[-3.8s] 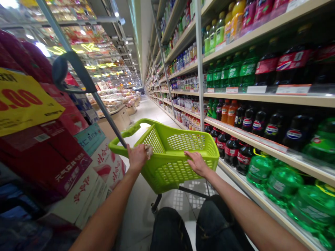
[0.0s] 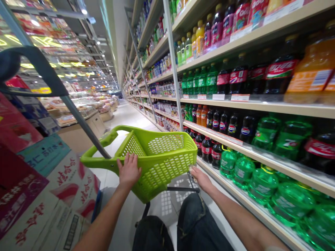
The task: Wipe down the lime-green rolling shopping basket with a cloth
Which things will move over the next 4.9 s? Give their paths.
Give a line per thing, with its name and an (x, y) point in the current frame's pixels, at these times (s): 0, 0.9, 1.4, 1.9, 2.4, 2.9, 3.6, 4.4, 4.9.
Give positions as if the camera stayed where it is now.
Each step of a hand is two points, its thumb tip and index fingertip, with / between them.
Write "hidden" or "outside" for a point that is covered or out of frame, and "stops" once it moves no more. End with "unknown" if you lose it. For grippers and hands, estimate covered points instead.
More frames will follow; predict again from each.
small white cloth: (194, 155) (172, 165) (175, 167) (182, 148) (174, 155) (166, 171) (145, 158) (106, 161) (125, 169)
left hand: (139, 165)/(138, 154) (171, 166)/(165, 159) (174, 177)/(177, 176) (155, 172)/(156, 163) (136, 170)/(137, 156) (134, 173)/(138, 158) (115, 176)/(109, 166) (115, 188)/(116, 169) (111, 185)/(108, 170)

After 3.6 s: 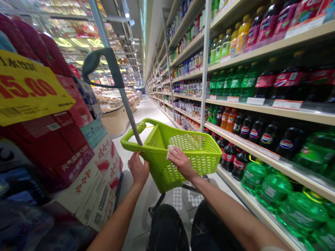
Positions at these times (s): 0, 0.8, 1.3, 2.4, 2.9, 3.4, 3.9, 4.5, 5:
small white cloth: (171, 151) (141, 146) (153, 156) (185, 156) (198, 153) (215, 153) (202, 154) (191, 151) (191, 148)
lime-green rolling shopping basket: (174, 153) (171, 153) (176, 155) (173, 149) (172, 148) (171, 148) (171, 147) (172, 147) (175, 146)
left hand: (145, 161)/(141, 151) (143, 171)/(144, 155) (141, 167)/(139, 154) unknown
right hand: (174, 164)/(168, 162) (144, 162)/(139, 161) (157, 168)/(152, 169) (189, 167)/(183, 166) (201, 165)/(195, 162) (216, 159)/(207, 152) (210, 159)/(202, 152) (192, 158)/(186, 149) (199, 152)/(191, 146)

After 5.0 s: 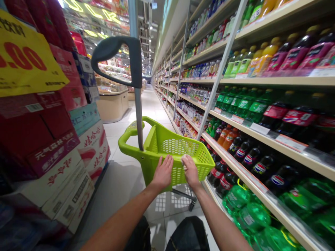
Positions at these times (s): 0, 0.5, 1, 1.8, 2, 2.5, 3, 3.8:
small white cloth: (184, 161) (172, 154) (153, 151) (150, 137) (152, 114) (173, 149) (169, 148) (189, 156)
lime-green rolling shopping basket: (169, 157) (171, 156) (173, 156) (173, 154) (173, 154) (174, 153) (172, 151) (167, 153)
left hand: (170, 174)/(173, 159) (159, 167)/(164, 155) (144, 155)/(149, 145) (141, 154)/(146, 143) (142, 154)/(147, 143) (148, 154)/(152, 142) (156, 156)/(163, 146) (157, 163)/(162, 152)
right hand: (192, 168)/(185, 159) (179, 164)/(172, 155) (158, 154)/(152, 145) (154, 145)/(146, 142) (155, 128)/(147, 123) (175, 155)/(169, 147) (172, 156)/(168, 146) (190, 164)/(185, 154)

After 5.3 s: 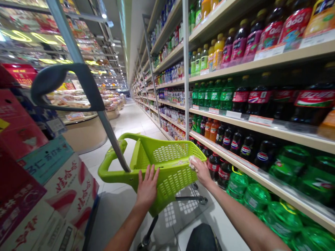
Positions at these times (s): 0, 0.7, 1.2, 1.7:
small white cloth: (193, 162) (201, 159) (195, 159) (181, 161)
right hand: (202, 169)/(193, 161) (202, 166)/(195, 159) (198, 168)/(191, 160) (187, 169)/(179, 162)

